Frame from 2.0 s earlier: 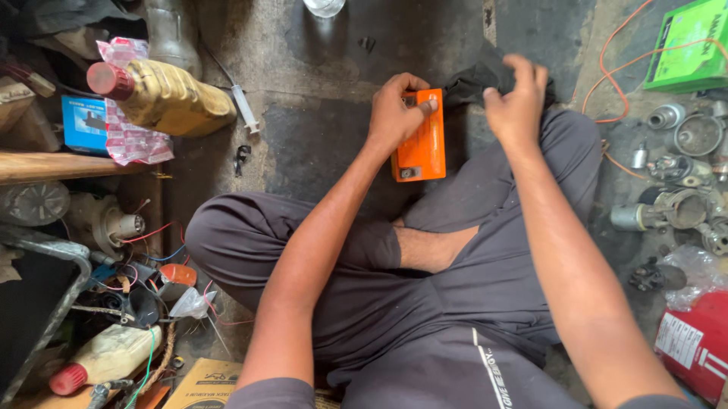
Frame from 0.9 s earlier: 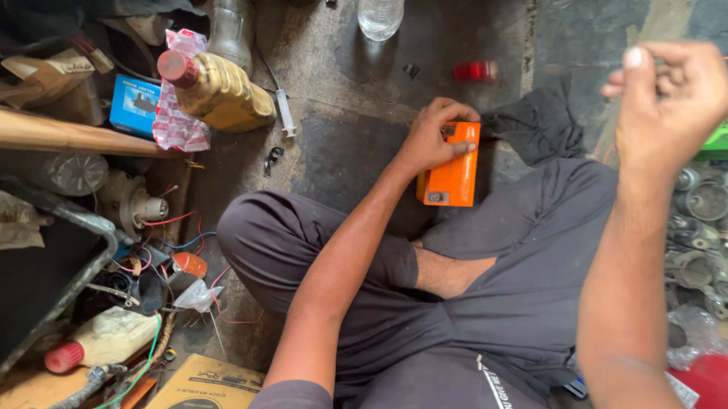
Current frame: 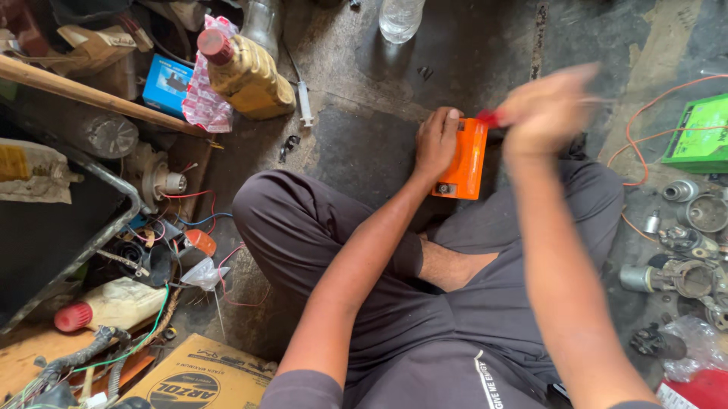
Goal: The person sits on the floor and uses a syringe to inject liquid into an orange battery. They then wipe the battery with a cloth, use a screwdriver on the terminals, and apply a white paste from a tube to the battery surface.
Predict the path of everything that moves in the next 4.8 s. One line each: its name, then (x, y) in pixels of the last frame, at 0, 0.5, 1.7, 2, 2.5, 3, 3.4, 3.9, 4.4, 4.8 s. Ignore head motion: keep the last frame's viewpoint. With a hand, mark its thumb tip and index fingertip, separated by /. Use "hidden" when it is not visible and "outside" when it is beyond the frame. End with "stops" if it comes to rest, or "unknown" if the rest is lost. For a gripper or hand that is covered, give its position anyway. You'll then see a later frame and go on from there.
red-handled screwdriver: (535, 110) (571, 113) (577, 145) (543, 140) (569, 179) (534, 188) (533, 181) (549, 171) (499, 98) (483, 112)
left hand: (454, 112)/(456, 113) (454, 113)/(455, 115) (457, 114)/(458, 115) (457, 114)/(458, 116) (459, 114)/(459, 117) (460, 115)/(460, 117) (461, 116)/(462, 118) (465, 113)/(463, 114) (473, 182)/(405, 132) (414, 139)/(384, 138)
right hand: (600, 74)/(554, 110) (615, 77)/(570, 121) (596, 119)/(555, 156) (542, 115)/(520, 153) (561, 151)/(535, 182) (556, 168)/(533, 203) (560, 165)/(529, 195) (565, 143)/(533, 178) (497, 115)/(510, 109) (506, 130)/(508, 118)

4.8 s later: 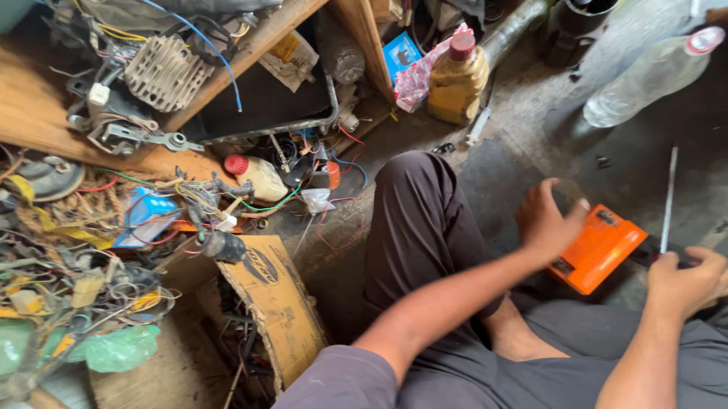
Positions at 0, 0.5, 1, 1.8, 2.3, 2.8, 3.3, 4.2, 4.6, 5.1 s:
orange battery: (594, 248) (586, 249) (586, 249) (586, 249) (598, 274) (598, 262) (601, 257) (611, 270) stops
red-handled screwdriver: (665, 233) (657, 238) (684, 237) (713, 268) stops
small white glue bottle: hidden hidden hidden (663, 344) (648, 367) (626, 334) (630, 324) (646, 333) (644, 333) (652, 331)
left hand: (592, 204)/(562, 185) outside outside (660, 349)/(672, 320) (640, 265)/(655, 221) (634, 280)/(662, 233) (633, 274)/(650, 220) (633, 273)/(657, 234) (635, 266)/(651, 233) (632, 254)/(647, 233)
right hand: (675, 265)/(688, 255) (668, 287)/(678, 286) (680, 275)/(691, 276) (632, 338)/(659, 336) (636, 362)/(658, 358) (611, 333)/(630, 328) (613, 324)/(637, 318) (636, 331)/(650, 331) (636, 329)/(648, 330) (645, 324)/(656, 325)

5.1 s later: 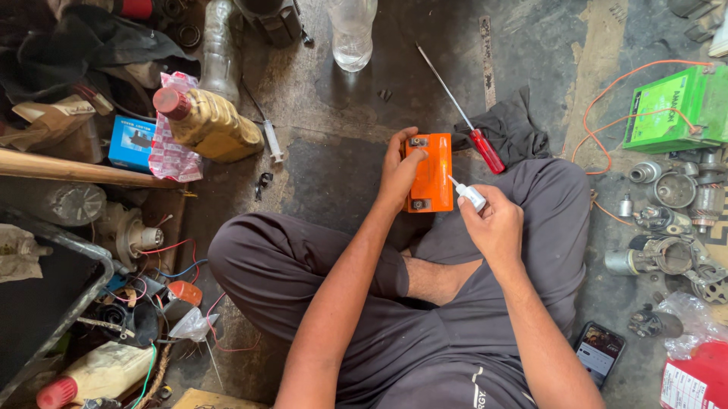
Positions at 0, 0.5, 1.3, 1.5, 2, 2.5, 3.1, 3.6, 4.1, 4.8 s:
orange battery: (429, 173) (429, 174) (430, 173) (430, 173) (430, 174) (483, 178) stops
small white glue bottle: (471, 197) (477, 176) (475, 166) (474, 165) (472, 166) (480, 197) hidden hidden (412, 296) (386, 362)
left hand: (421, 153)/(416, 130) (419, 152)/(417, 131) (418, 153)/(419, 133) (419, 152)/(420, 133) (418, 154)/(419, 136) (436, 163)/(433, 148) (567, 264)/(576, 253) (578, 291)/(584, 282) outside outside
right hand: (463, 197)/(470, 190) (471, 178)/(478, 167) (467, 167)/(472, 158) (467, 167)/(472, 158) (465, 169)/(470, 160) (477, 208)/(478, 192) (524, 258)/(539, 227) (532, 272)/(535, 237) (406, 319)/(392, 300) (388, 386)/(376, 360)

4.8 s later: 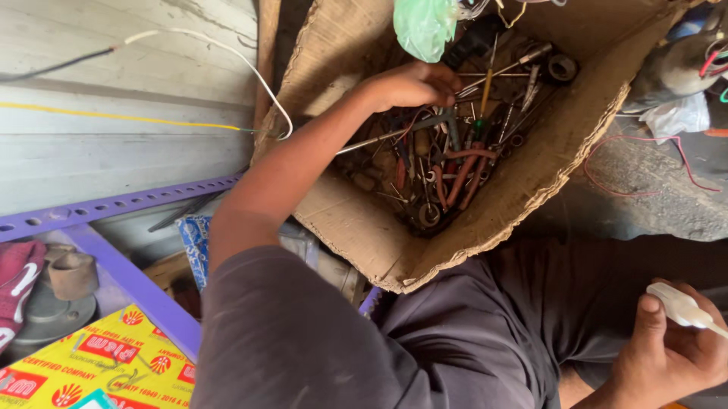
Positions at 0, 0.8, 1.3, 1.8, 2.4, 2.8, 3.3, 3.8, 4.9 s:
small white glue bottle: (680, 307) (671, 294) (683, 307) (723, 396) outside outside outside outside outside
awl with beige handle: (422, 141) (444, 128) (461, 119) (617, 249) outside outside outside outside outside
left hand: (451, 108)/(458, 92) (415, 171)/(417, 167) (476, 137)/(462, 125) (664, 296)/(676, 291) outside outside outside outside outside
right hand: (642, 298)/(673, 294) (641, 286)/(672, 281) (653, 297)/(687, 290) (685, 377)/(718, 371) outside outside outside outside outside

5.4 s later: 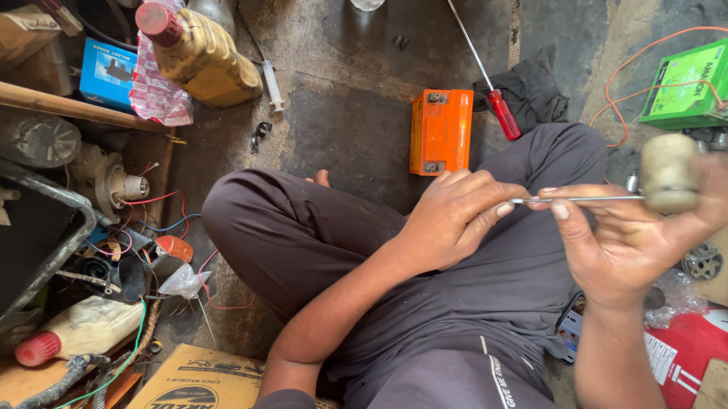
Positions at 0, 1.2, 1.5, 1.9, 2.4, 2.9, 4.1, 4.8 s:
small white glue bottle: (513, 202) (487, 245) (489, 247) (486, 249) (483, 249) (483, 249) (484, 248) (503, 235)
awl with beige handle: (669, 174) (525, 257) (523, 256) (522, 259) (538, 291) (514, 256) (538, 288) (623, 98)
left hand: (509, 211)/(523, 195) (496, 249)/(486, 248) (499, 242)/(480, 249) (495, 242)/(474, 251) (493, 243)/(474, 253) (493, 242)/(472, 252) (493, 241)/(472, 249) (536, 233)/(498, 240)
right hand: (566, 197)/(666, 181) (539, 276)/(520, 251) (539, 277)/(513, 247) (530, 275)/(511, 252) (518, 265)/(502, 263) (526, 276)/(505, 249) (516, 267)/(500, 262) (621, 121)/(628, 94)

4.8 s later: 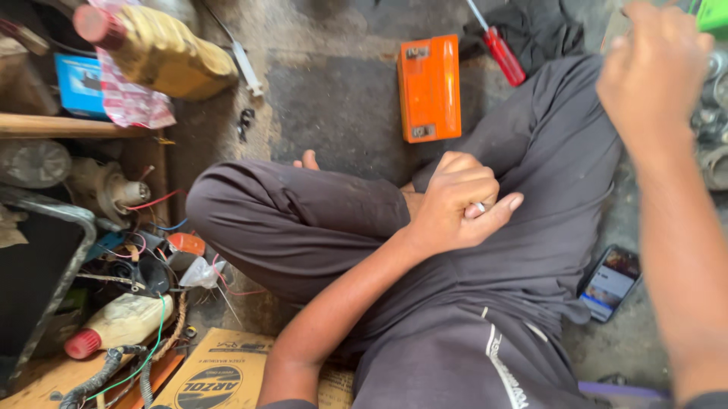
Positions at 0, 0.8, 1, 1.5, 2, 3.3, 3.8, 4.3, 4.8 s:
small white glue bottle: (479, 207) (524, 75) (526, 55) (499, 30) (493, 31) (487, 33) (470, 50) (470, 55) (460, 59)
awl with beige handle: (617, 32) (520, 33) stops
left hand: (514, 201)/(473, 213) (466, 116)/(437, 56) (410, 98)/(378, 59) (424, 98)/(394, 67) stops
right hand: (622, 58)/(628, 24) (543, 81)/(516, 75) (541, 59)/(523, 51) (508, 28)/(501, 21) (500, 30)/(497, 18) (483, 39)/(493, 15) (462, 56)/(471, 28) (466, 60)/(477, 31) (466, 66)/(475, 35)

